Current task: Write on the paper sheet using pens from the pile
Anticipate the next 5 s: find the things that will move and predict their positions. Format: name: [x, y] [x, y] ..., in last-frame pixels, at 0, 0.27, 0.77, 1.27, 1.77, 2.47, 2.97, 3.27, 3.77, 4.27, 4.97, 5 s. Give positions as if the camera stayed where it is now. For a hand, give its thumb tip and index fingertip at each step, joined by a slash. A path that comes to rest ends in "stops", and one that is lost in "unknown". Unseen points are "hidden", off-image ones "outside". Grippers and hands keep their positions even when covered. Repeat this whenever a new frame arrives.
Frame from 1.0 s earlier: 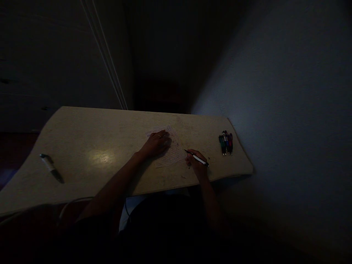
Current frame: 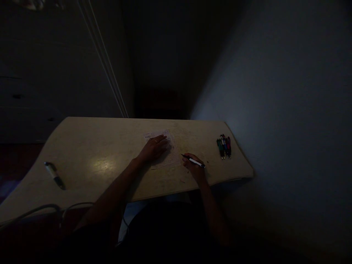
left hand: [166, 149]/[169, 143] [171, 163]/[173, 152] [164, 169]/[168, 165] [163, 172]/[166, 171] [165, 177]/[170, 170] [165, 175]/[168, 172] [166, 174]/[169, 169] [164, 171]/[166, 167] [163, 168]/[165, 166] stops
right hand: [184, 159]/[184, 155] [184, 158]/[184, 155] [184, 159]/[184, 156] [184, 161]/[183, 160] stops

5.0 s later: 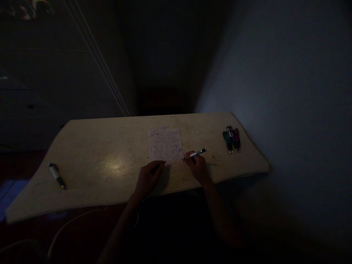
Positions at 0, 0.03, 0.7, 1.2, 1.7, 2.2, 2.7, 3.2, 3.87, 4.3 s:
white pen with black grip: [195, 153] [195, 153] [193, 155] [193, 155] [194, 156] [199, 154] [196, 155] [195, 158] [190, 152] [189, 157]
right hand: [186, 155]/[185, 159] [186, 155]/[185, 159] [184, 156]/[184, 159] [184, 157]/[183, 160] [184, 157]/[183, 160] [189, 154]/[188, 157] [185, 156]/[185, 159] [190, 156]/[190, 144] [191, 153]/[195, 141] [192, 153]/[194, 146]

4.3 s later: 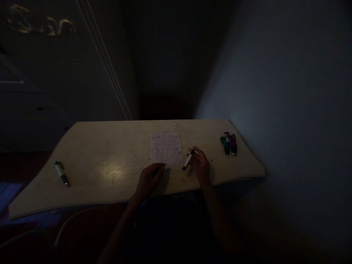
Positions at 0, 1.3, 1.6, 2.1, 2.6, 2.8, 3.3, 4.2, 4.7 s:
white pen with black grip: [189, 160] [197, 159] [195, 159] [194, 159] [198, 161] [197, 163] [195, 161] stops
right hand: [191, 155]/[194, 149] [184, 160]/[185, 161] [184, 161]/[184, 163] [184, 160]/[184, 163] [186, 160]/[185, 161] [186, 161]/[184, 158] [186, 163]/[185, 162] stops

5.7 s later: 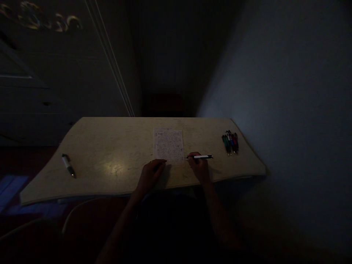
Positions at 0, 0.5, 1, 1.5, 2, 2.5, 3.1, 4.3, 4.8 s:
white pen with black grip: [200, 157] [200, 157] [199, 157] [200, 159] [197, 164] [194, 164] [194, 161] [191, 160] [220, 154]
left hand: [164, 164]/[166, 162] [164, 165]/[164, 155] [165, 165]/[166, 160] [164, 164]/[166, 160] [166, 166]/[168, 163] [166, 168]/[167, 164] [165, 168]/[166, 164] stops
right hand: [189, 158]/[188, 157] [192, 154]/[192, 150] [192, 154]/[190, 150] [194, 155]/[192, 151] [191, 159]/[189, 154] [187, 162]/[189, 152] [180, 171]/[199, 147] [178, 174]/[191, 150] [216, 151]/[210, 152]

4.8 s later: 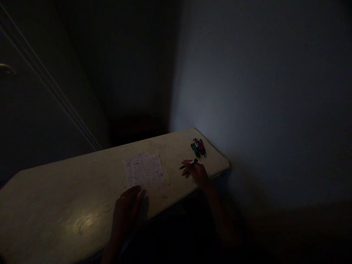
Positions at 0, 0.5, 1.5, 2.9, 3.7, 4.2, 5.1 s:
white pen with black grip: [190, 164] [196, 146] hidden hidden hidden hidden hidden
bunch of colored pens: [198, 148] [198, 148] [195, 147] [51, 211] [34, 219] [36, 217] [39, 217]
thick white and green pen: outside outside outside outside [3, 241] [24, 236] hidden
left hand: [142, 196]/[143, 189] [143, 196]/[142, 189] [143, 195]/[143, 189] [12, 249]/outside [10, 246]/[7, 244] [45, 230]/[18, 228] [25, 240]/[6, 241]
right hand: [185, 162]/[182, 164] [194, 148]/[200, 147] [191, 149]/[193, 146] [48, 213]/[47, 207] [35, 219]/[27, 209] [25, 231]/[22, 209] [153, 154]/[156, 151]

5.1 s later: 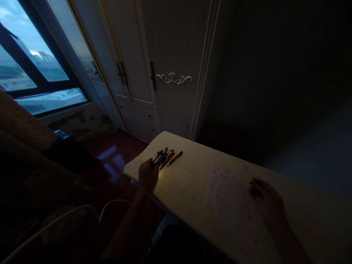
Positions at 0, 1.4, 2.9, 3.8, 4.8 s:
slim pen with dark cap: hidden [149, 160] [229, 172] [238, 181] [238, 177]
left hand: [157, 164]/[153, 159] [152, 164]/[150, 158] [233, 165]/[227, 159] [233, 183]/[238, 181] [228, 171]/[227, 174]
right hand: [252, 182]/[254, 180] [248, 182]/[249, 178] [233, 185]/[229, 186] [243, 177]/[241, 187] [254, 178]/[248, 183]

